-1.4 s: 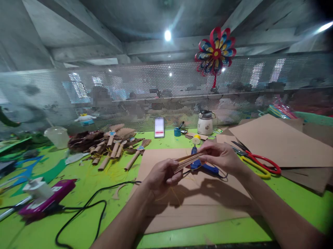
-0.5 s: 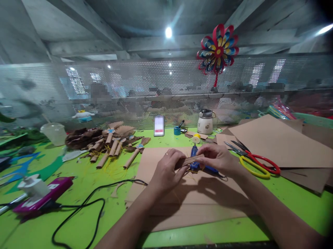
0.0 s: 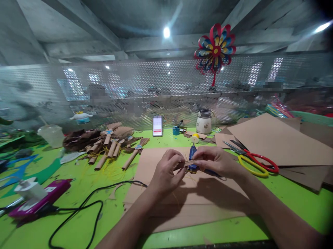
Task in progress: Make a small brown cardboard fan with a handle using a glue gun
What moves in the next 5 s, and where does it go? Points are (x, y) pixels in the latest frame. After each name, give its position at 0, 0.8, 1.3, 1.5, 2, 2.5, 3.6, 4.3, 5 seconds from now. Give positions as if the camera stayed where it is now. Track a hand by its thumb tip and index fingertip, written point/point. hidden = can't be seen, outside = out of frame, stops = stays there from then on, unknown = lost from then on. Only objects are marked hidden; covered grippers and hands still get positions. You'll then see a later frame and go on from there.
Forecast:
folded brown cardboard fan with yellow string: (187, 164) (188, 160) (188, 159) (186, 158) (185, 161) (189, 167) (187, 157) (188, 180) (186, 175)
left hand: (185, 167)/(185, 166) (182, 166)/(183, 165) (182, 164)/(182, 166) (180, 164)/(180, 165) (184, 164)/(179, 147) (183, 165)/(196, 174) (187, 164)/(190, 161) (195, 172)/(193, 176) (187, 166)/(187, 168)
right hand: (195, 164)/(193, 162) (194, 164)/(193, 156) (195, 160)/(192, 149) (194, 161)/(191, 141) (202, 154)/(198, 134) (203, 155)/(197, 138) (195, 146)/(193, 140) (188, 159)/(184, 147) (190, 148)/(185, 150)

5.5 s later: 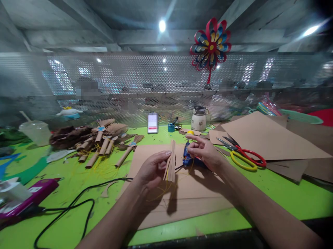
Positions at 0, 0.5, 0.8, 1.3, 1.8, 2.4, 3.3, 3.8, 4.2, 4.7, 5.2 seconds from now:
folded brown cardboard fan with yellow string: (171, 164) (159, 152) (157, 153) (158, 155) (158, 154) (152, 150) (148, 149) (155, 156) (161, 161) (162, 167) (164, 166)
blue hot glue gun: (189, 156) (189, 156) (189, 156) (189, 156) (189, 156) (189, 156) (192, 157) (202, 141) (187, 155) (190, 158) (190, 159)
left hand: (171, 154)/(168, 159) (158, 146)/(159, 147) (156, 146)/(155, 150) (156, 147)/(155, 152) (157, 147)/(155, 151) (149, 144)/(151, 144) (146, 142)/(147, 145) unknown
right hand: (188, 150)/(186, 138) (179, 155)/(179, 158) (164, 175)/(164, 173) (155, 183)/(161, 195) (156, 191)/(160, 205) (150, 248)/(161, 241) (199, 163)/(195, 158) (200, 148)/(195, 151) (189, 164)/(188, 169) (192, 166)/(194, 174) (191, 166)/(193, 174)

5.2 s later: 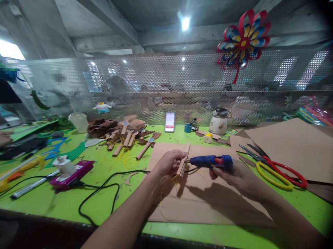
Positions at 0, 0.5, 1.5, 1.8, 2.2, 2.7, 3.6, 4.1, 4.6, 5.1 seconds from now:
left hand: (187, 155)/(184, 158) (188, 158)/(184, 159) (187, 156)/(183, 160) (188, 156)/(183, 159) (188, 156)/(184, 158) (188, 155)/(184, 157) (189, 153)/(185, 151) (186, 158)/(187, 154) stops

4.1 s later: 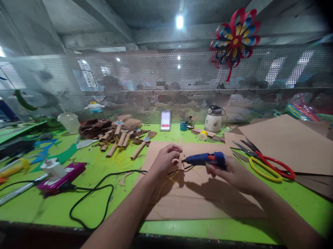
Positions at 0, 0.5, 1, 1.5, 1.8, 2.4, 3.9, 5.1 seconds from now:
folded brown cardboard fan with yellow string: (181, 159) (181, 160) (181, 160) (182, 160) (182, 159) (183, 162) (187, 163) (187, 162)
left hand: (181, 156)/(182, 152) (182, 156)/(183, 152) (183, 157)/(183, 152) (184, 158)/(184, 153) (185, 156)/(184, 152) (188, 159)/(187, 156) (186, 168)/(191, 160) (190, 166)/(192, 159)

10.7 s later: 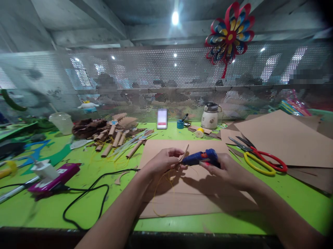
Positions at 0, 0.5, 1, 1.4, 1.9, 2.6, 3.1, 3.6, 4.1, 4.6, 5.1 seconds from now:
blue hot glue gun: (201, 158) (200, 160) (200, 160) (203, 157) (201, 157) (203, 154) (203, 153) (203, 155) (210, 145) (207, 146) (204, 148)
left hand: (186, 162)/(188, 157) (185, 164)/(188, 157) (185, 163)/(188, 157) (185, 163)/(187, 156) (184, 162)/(187, 156) (183, 164)/(186, 155) (182, 164)/(186, 155) (182, 164)/(186, 155) (184, 163)/(185, 154) (183, 155)/(184, 151) (181, 155)/(178, 150)
right hand: (202, 165)/(203, 168) (201, 167)/(202, 170) (201, 167)/(204, 171) (203, 164)/(209, 170) (202, 163)/(207, 169) (203, 161)/(209, 167) (204, 159)/(211, 167) (203, 160)/(207, 167) (208, 149)/(214, 158) unknown

